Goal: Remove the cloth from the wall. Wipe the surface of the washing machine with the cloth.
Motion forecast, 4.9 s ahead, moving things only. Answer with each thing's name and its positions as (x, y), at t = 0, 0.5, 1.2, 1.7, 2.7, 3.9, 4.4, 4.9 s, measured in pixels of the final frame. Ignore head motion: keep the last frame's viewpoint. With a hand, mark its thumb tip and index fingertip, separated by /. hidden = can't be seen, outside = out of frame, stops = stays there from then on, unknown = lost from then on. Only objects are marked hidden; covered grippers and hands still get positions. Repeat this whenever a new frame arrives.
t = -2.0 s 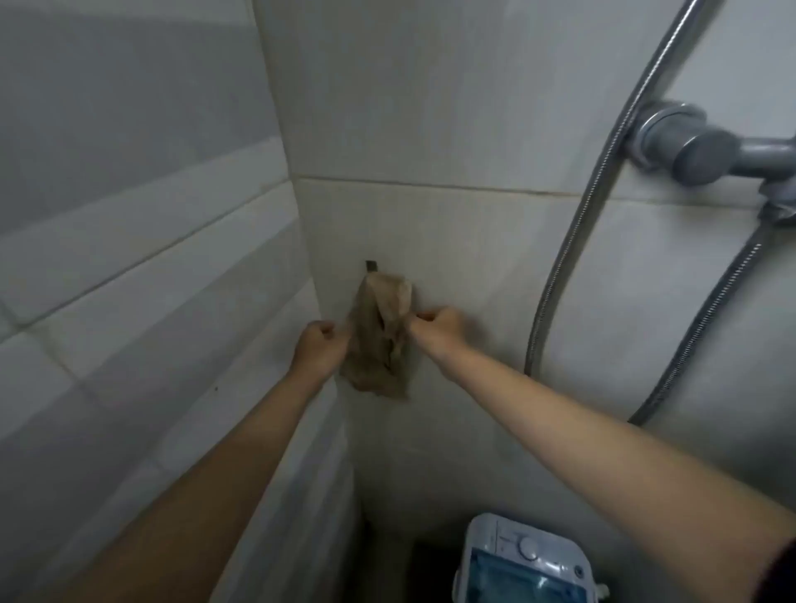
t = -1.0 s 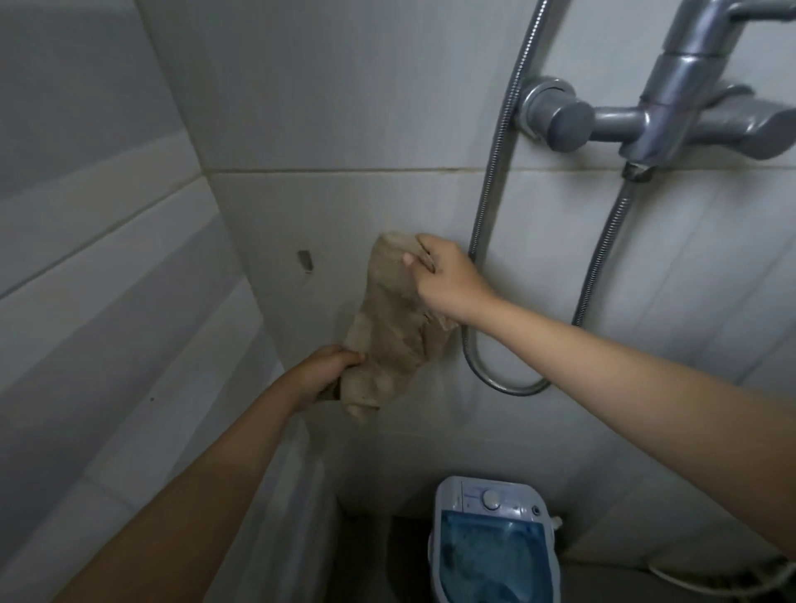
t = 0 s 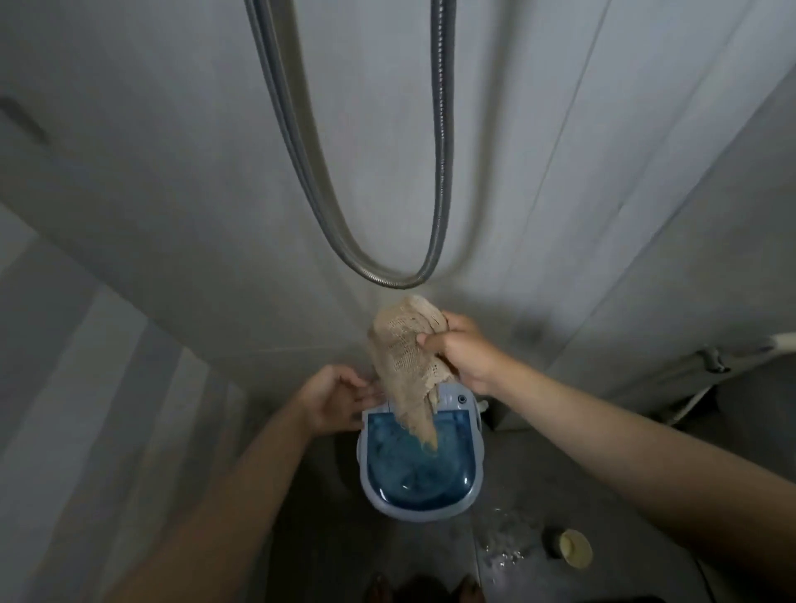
tan woven cloth: (408, 358) (412, 386) (417, 397) (418, 447) (381, 391) (361, 462) (371, 502) (403, 519)
left hand: (365, 386)/(379, 385) (396, 371)/(401, 371) (405, 402)/(404, 383) (397, 435)/(407, 436) (381, 516)/(364, 442) (383, 507)/(367, 442) (384, 510)/(361, 439) (384, 513)/(361, 445)
right hand: (418, 344)/(404, 328) (420, 372)/(413, 374) (417, 398)/(414, 381) (427, 442)/(412, 445) (394, 396)/(386, 384) (376, 465)/(361, 453) (383, 512)/(369, 500) (428, 524)/(398, 518)

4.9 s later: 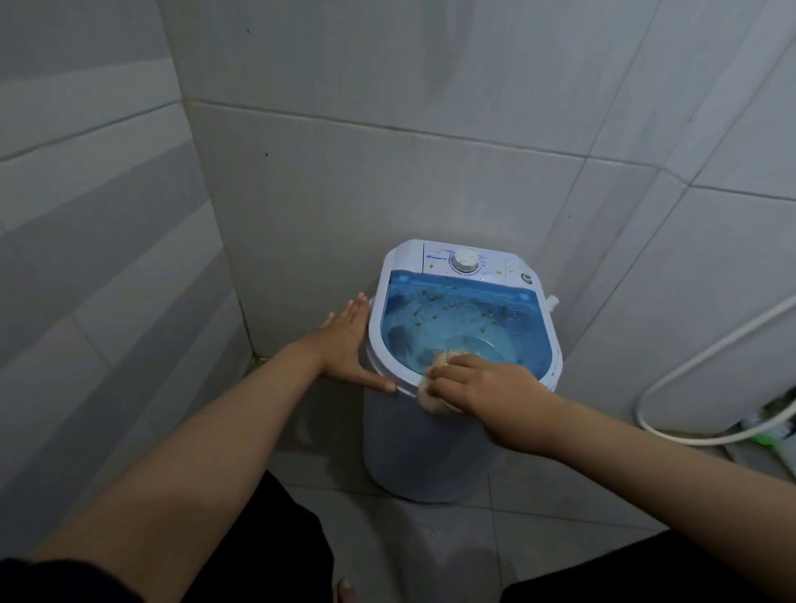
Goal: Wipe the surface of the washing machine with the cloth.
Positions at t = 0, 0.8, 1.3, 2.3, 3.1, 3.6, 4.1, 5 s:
tan woven cloth: (434, 384) (563, 353) (539, 275) (560, 346) (503, 390) (463, 379) (430, 231) (407, 263)
left hand: (396, 388)/(375, 295) (438, 390)/(390, 292) (435, 390)/(392, 289) (439, 391)/(393, 291) (439, 392)/(393, 291) (441, 391)/(392, 291) (438, 389)/(393, 289) (435, 388)/(390, 289)
right hand: (477, 397)/(424, 383) (607, 372)/(555, 342) (550, 291)/(540, 260) (565, 362)/(545, 335) (517, 453)/(512, 410) (468, 396)/(470, 381) (448, 246)/(437, 224) (418, 265)/(408, 263)

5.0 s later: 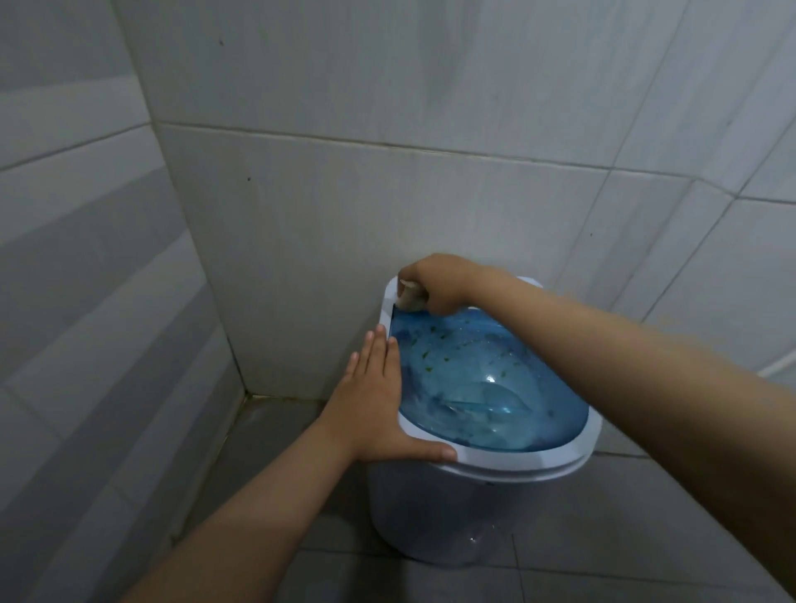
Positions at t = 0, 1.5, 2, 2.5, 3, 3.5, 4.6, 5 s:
tan woven cloth: (412, 295) (486, 259) (468, 287) (441, 295) (460, 306) (506, 308) (468, 267) (502, 278)
right hand: (424, 298)/(413, 294) (503, 269)/(481, 255) (494, 292)/(476, 277) (457, 299)/(432, 284) (484, 310)/(455, 302) (528, 314)/(496, 301) (481, 265)/(457, 265) (517, 280)/(489, 273)

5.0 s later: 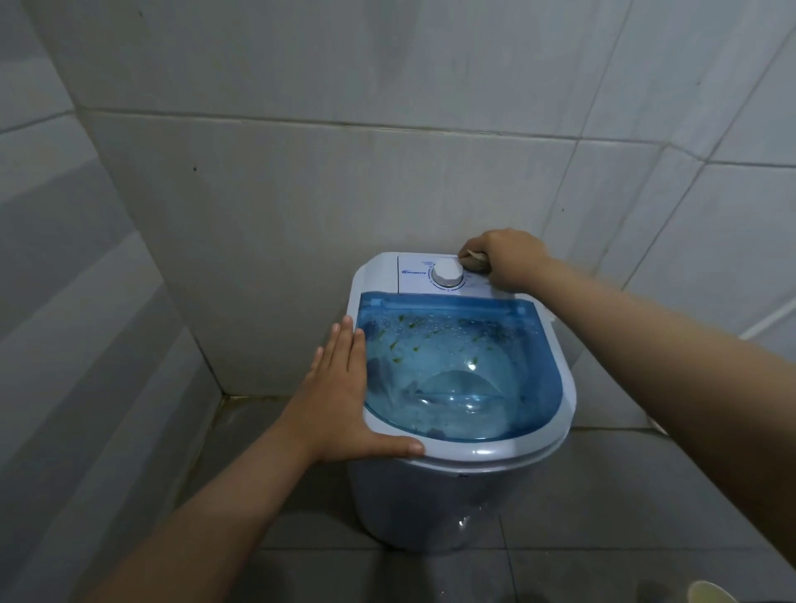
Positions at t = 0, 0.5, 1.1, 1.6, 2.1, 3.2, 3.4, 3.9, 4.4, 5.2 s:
tan woven cloth: (474, 261) (489, 289) (500, 251) (526, 277) (522, 312) (486, 287) (480, 296) (488, 380) (459, 291) (463, 379)
right hand: (489, 262)/(461, 256) (514, 296)/(477, 287) (516, 254)/(489, 243) (539, 287)/(514, 271) (554, 323)/(528, 312) (508, 298)/(493, 286) (508, 309)/(494, 301) (520, 397)/(487, 370) (480, 302)/(471, 294) (493, 391)/(458, 369)

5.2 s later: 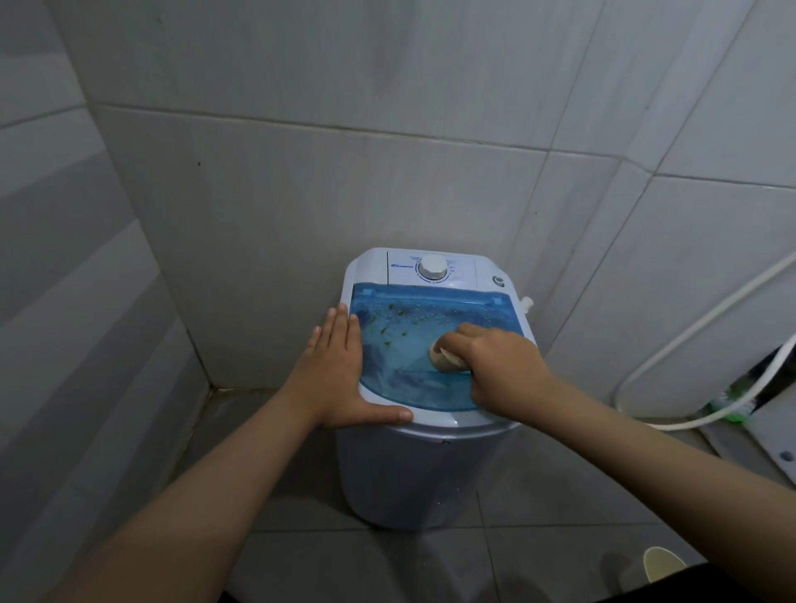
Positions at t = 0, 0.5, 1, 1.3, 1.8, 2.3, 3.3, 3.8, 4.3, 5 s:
tan woven cloth: (445, 358) (407, 283) (417, 336) (434, 359) (380, 279) (401, 345) (359, 310) (386, 354) (437, 364) (440, 356)
left hand: (412, 414)/(356, 307) (410, 414)/(355, 307) (409, 413)/(355, 308) (410, 413)/(355, 308) (410, 414)/(355, 307) (410, 412)/(355, 308) (410, 412)/(351, 305) (397, 411)/(339, 312) (411, 413)/(359, 308) (412, 414)/(362, 310)
right hand: (472, 368)/(442, 349) (431, 292)/(415, 283) (445, 345)/(418, 329) (455, 364)/(435, 358) (402, 280)/(382, 271) (431, 343)/(403, 337) (386, 310)/(363, 300) (407, 352)/(373, 342) (470, 364)/(442, 359) (465, 351)/(456, 347)

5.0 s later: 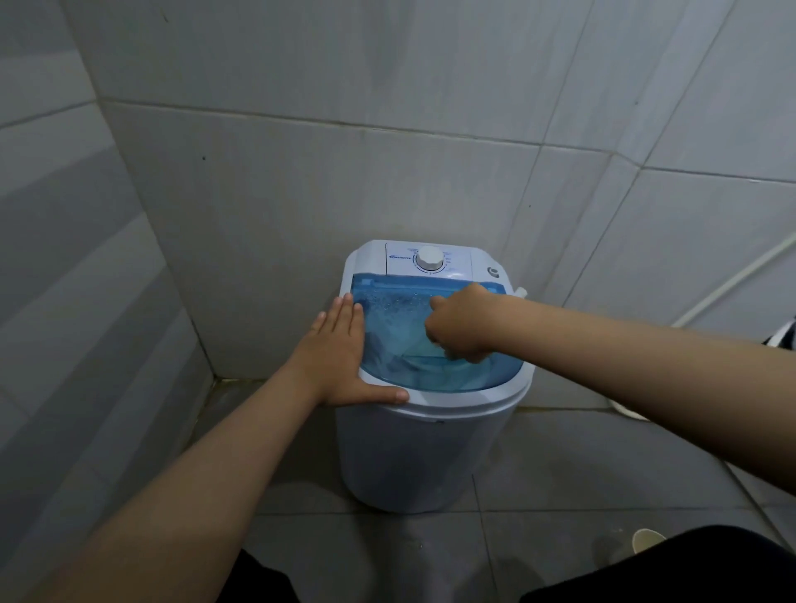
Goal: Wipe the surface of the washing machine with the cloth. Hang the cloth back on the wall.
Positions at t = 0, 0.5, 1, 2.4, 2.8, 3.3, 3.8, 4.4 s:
tan woven cloth: (435, 341) (437, 336) (430, 336) (452, 341) (435, 339) (432, 338) (449, 294) (438, 245)
left hand: (407, 394)/(361, 299) (407, 394)/(360, 298) (406, 393)/(361, 298) (404, 395)/(360, 299) (407, 397)/(360, 298) (408, 398)/(360, 299) (427, 351)/(383, 294) (423, 227)/(430, 214)
right hand: (458, 337)/(451, 334) (456, 331)/(437, 327) (428, 349)/(420, 329) (445, 343)/(417, 332) (432, 357)/(423, 331) (419, 350)/(430, 327) (437, 285)/(453, 275) (481, 210)/(459, 230)

